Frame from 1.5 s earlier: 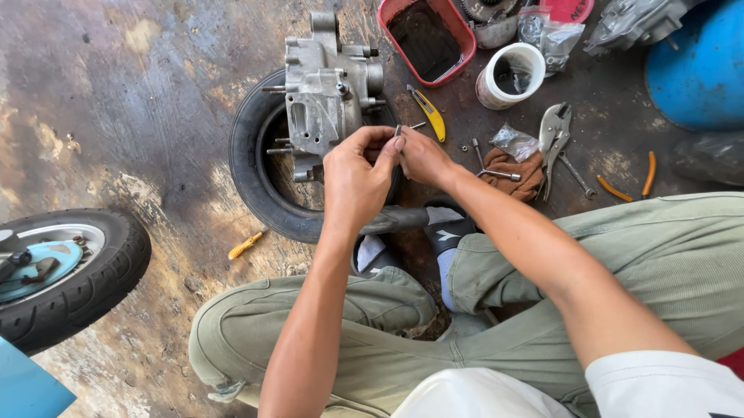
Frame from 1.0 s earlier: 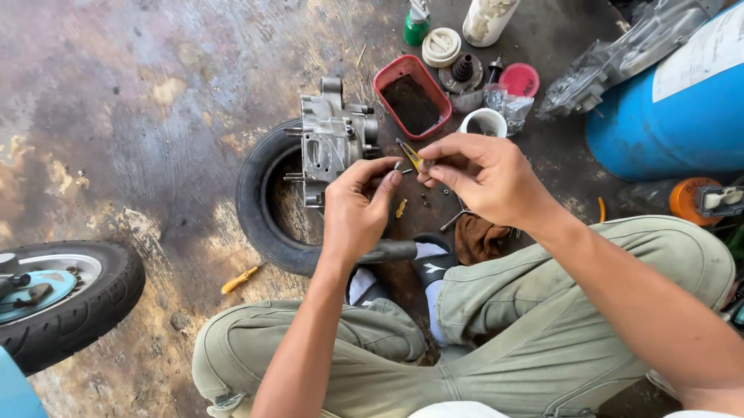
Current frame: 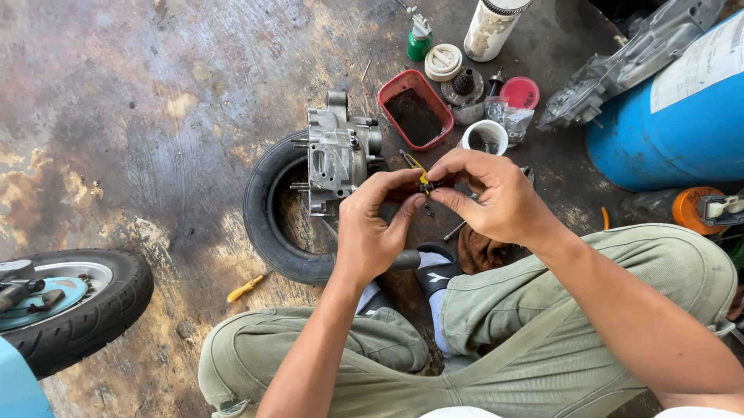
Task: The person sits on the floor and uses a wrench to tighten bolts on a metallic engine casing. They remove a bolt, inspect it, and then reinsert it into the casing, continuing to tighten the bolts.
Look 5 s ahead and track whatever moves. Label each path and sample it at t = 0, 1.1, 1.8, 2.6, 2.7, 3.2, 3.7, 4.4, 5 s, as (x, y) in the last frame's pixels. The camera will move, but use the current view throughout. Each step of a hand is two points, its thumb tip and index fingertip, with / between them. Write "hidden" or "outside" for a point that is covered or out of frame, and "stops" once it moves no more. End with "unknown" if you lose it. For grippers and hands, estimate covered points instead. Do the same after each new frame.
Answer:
silver metal engine casing: (341, 161) (341, 161) (341, 161) (328, 162) (321, 163) (296, 170) (289, 172) stops
small metal bolt: (427, 188) (434, 196) (428, 189) (355, 201) (350, 202) (328, 205) (309, 203) (309, 205) hidden
left hand: (421, 194)/(423, 173) (431, 202)/(428, 194) (422, 192)/(414, 187) (338, 184)/(284, 150) (325, 178)/(274, 156) (245, 185)/(231, 172) stops
right hand: (439, 192)/(433, 180) (437, 203)/(441, 191) (434, 190)/(424, 179) (399, 171)/(398, 161) (381, 177)/(380, 170) (333, 206)/(333, 200) (314, 205)/(316, 201) stops

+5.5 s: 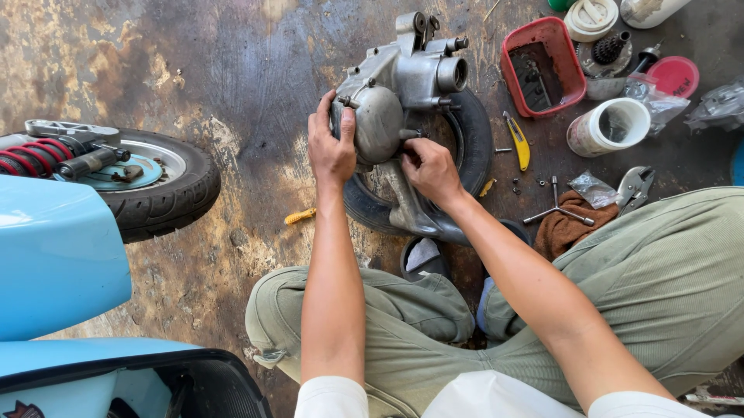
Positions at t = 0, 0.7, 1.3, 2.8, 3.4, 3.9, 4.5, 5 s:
Y-shaped socket wrench: (557, 208) (557, 208) (557, 208) (468, 137) (441, 149) stops
left hand: (350, 110)/(335, 90) (351, 111)/(335, 90) (350, 110)/(336, 91) (377, 113)/(347, 91) (368, 112)/(340, 91) stops
right hand: (402, 154)/(402, 144) (401, 157)/(406, 144) (402, 154)/(407, 150) (473, 132)/(456, 126) (438, 159)/(430, 151) (437, 150)/(453, 113) (444, 156)/(447, 147) (450, 148)/(438, 134)

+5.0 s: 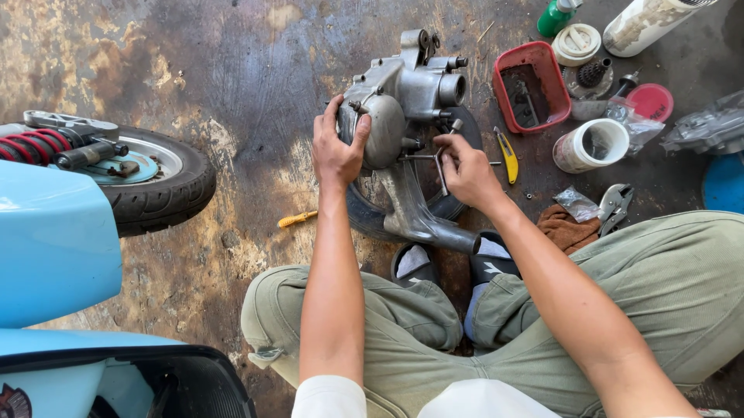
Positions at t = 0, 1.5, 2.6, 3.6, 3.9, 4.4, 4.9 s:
right hand: (448, 157)/(437, 143) (428, 160)/(446, 150) (440, 173)/(432, 147) (432, 158)/(442, 165) (426, 164)/(441, 157) (432, 160)/(436, 165) (442, 158)/(432, 145)

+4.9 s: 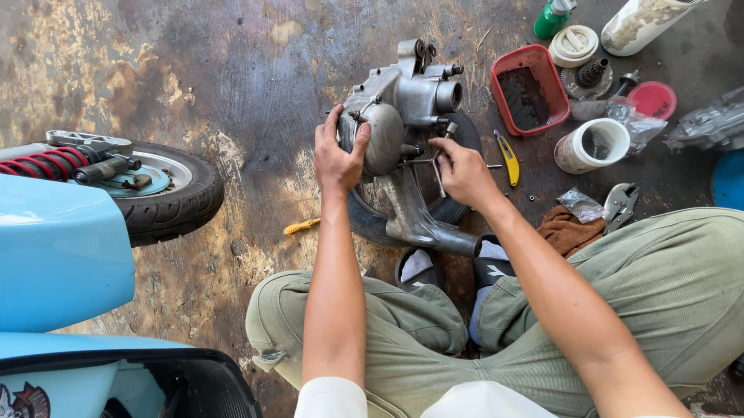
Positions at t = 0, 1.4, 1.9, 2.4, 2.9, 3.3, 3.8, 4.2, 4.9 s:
right hand: (442, 160)/(431, 147) (430, 162)/(439, 167) (439, 175)/(432, 155) (429, 162)/(440, 161) (441, 178)/(428, 144) (431, 164)/(439, 166) (440, 157)/(429, 138) (439, 164)/(436, 153) (431, 158)/(444, 168)

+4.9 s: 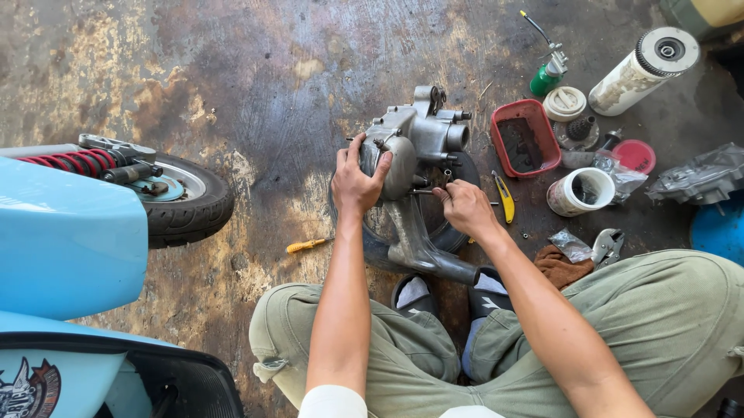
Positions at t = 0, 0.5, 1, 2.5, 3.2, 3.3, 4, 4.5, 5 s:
right hand: (436, 190)/(448, 201) (443, 203)/(435, 191) stops

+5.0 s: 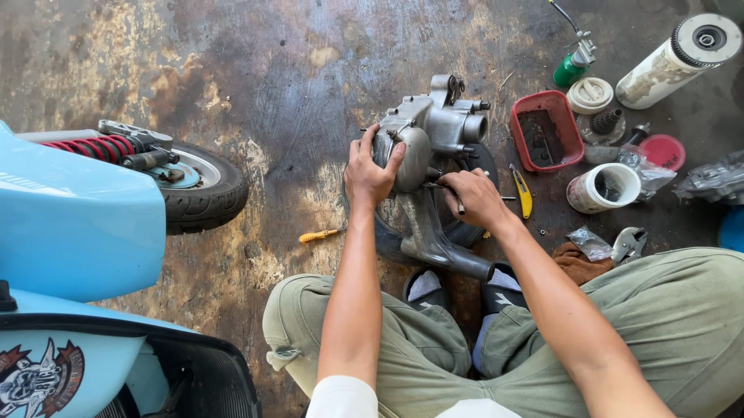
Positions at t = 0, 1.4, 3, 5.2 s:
silver metal engine casing: (425, 149) (426, 147) (449, 168) (616, 337)
Y-shaped socket wrench: (451, 189) (447, 183) (527, 236) hidden
left hand: (404, 147)/(379, 126) (405, 146)/(379, 125) (461, 161)/(425, 125) outside/(705, 217)
right hand: (447, 192)/(444, 182) (444, 184)/(443, 184) (525, 236)/(536, 231) unknown

